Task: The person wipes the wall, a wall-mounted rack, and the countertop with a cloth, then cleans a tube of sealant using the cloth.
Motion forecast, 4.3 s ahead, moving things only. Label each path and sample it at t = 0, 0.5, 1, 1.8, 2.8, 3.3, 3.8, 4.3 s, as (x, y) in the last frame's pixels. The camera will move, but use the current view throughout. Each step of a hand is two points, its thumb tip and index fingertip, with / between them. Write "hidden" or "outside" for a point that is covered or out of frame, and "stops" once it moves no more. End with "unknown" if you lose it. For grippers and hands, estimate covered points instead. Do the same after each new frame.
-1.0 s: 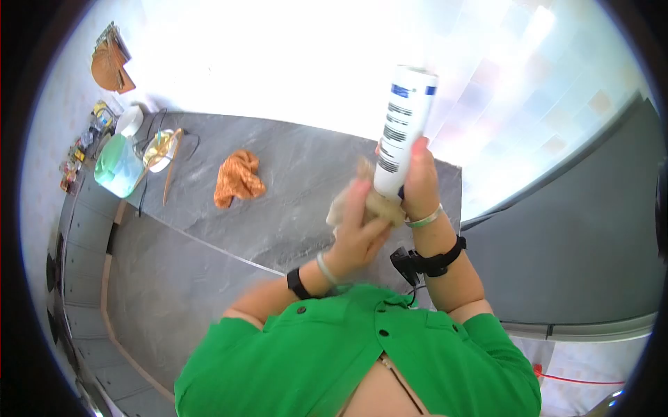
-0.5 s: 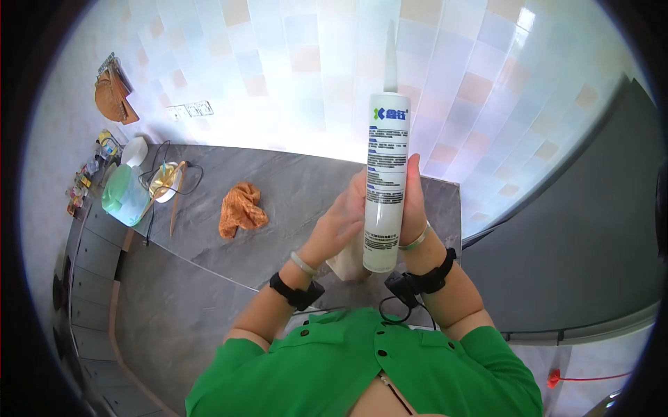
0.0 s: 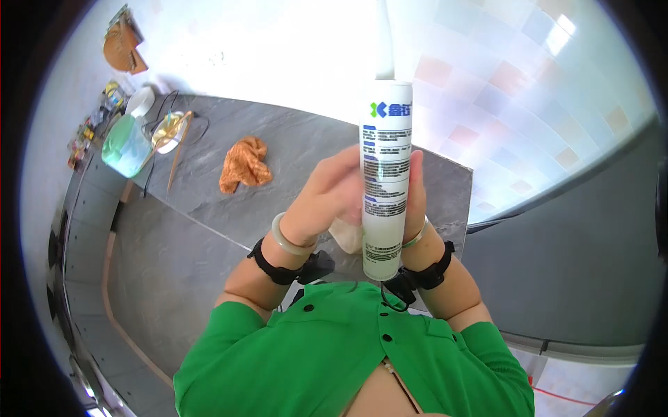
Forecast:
white sealant tube: (386, 177) (251, 194) (209, 225) (213, 219) (287, 271) (271, 168) (275, 171) (280, 161)
beige cloth: (348, 234) (359, 223) (362, 225) (353, 208) (265, 172) (301, 163) (316, 198) (354, 234)
left hand: (368, 174)/(385, 152) (250, 189)/(259, 176) (206, 223)/(217, 205) (199, 219)/(230, 196) (269, 184)/(291, 164) (249, 192)/(302, 148) (265, 154)/(289, 135) (236, 133)/(286, 102)
right hand: (430, 147)/(361, 188) (344, 218)/(352, 208) (364, 222)/(376, 212) (370, 187)/(371, 177) (265, 174)/(271, 162) (302, 196)/(302, 187) (321, 244)/(318, 238) (374, 208)/(358, 194)

